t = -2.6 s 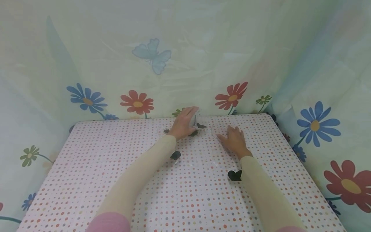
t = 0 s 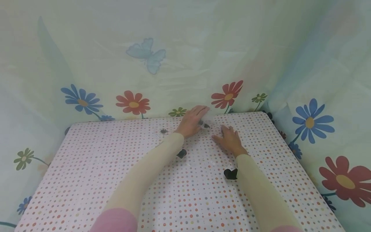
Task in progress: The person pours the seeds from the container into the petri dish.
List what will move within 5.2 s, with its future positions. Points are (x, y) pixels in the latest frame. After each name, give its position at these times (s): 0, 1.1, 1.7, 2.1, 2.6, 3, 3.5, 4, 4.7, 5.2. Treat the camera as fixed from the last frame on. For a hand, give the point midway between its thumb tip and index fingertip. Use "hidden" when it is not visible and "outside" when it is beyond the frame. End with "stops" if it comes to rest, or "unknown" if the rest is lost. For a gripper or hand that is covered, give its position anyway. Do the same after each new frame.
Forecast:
clear plastic seed container: (204, 119) (212, 120) (213, 121) (215, 121) (216, 120) (213, 119) (209, 117) (202, 119) (189, 121) (179, 119)
left hand: (214, 117) (219, 118) (222, 122) (224, 122) (225, 122) (221, 118) (215, 115) (210, 117) (200, 117) (188, 116)

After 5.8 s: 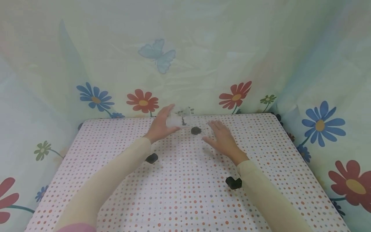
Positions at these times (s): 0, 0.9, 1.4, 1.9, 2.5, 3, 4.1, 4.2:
clear plastic seed container: (179, 117) (161, 121) (154, 124) (149, 126) (142, 126) (137, 127) stops
left hand: (185, 116) (168, 118) (160, 121) (155, 123) (148, 125) (142, 125) stops
right hand: (214, 130) (206, 131) (203, 132) (199, 133) (195, 133) (193, 134) stops

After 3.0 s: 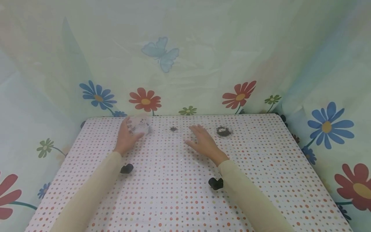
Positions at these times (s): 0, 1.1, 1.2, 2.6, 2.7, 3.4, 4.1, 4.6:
left hand: (144, 124) (145, 124) (146, 124) (169, 124) (170, 125) (177, 134) (180, 145) (182, 148)

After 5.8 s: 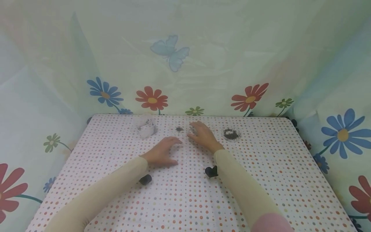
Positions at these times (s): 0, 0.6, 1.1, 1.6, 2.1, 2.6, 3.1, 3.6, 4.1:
clear petri dish lid: (177, 152) (175, 145) (171, 139) (172, 134) (173, 132) (175, 130) (176, 129) stops
left hand: (188, 153) (183, 144) (182, 139) (182, 133) (183, 130) (184, 129) (186, 128) (188, 128) (190, 129)

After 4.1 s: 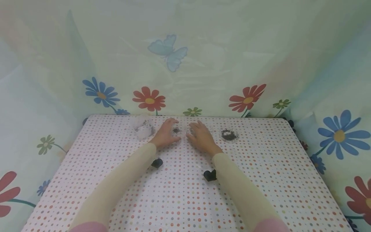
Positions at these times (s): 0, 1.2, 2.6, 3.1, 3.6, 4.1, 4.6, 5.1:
right hand: (197, 129) (202, 132) (210, 140) (210, 143) (210, 148) (208, 154) (206, 157) unknown

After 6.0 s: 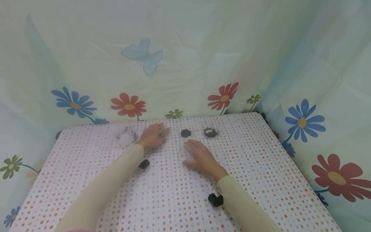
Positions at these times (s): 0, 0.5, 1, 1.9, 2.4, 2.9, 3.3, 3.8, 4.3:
clear petri dish lid: (190, 154) (189, 153) (189, 149) (189, 143) (188, 140) (187, 138) (187, 138) stops
right hand: (192, 152) (192, 151) (192, 148) (193, 142) (193, 139) (192, 139) (191, 139) stops

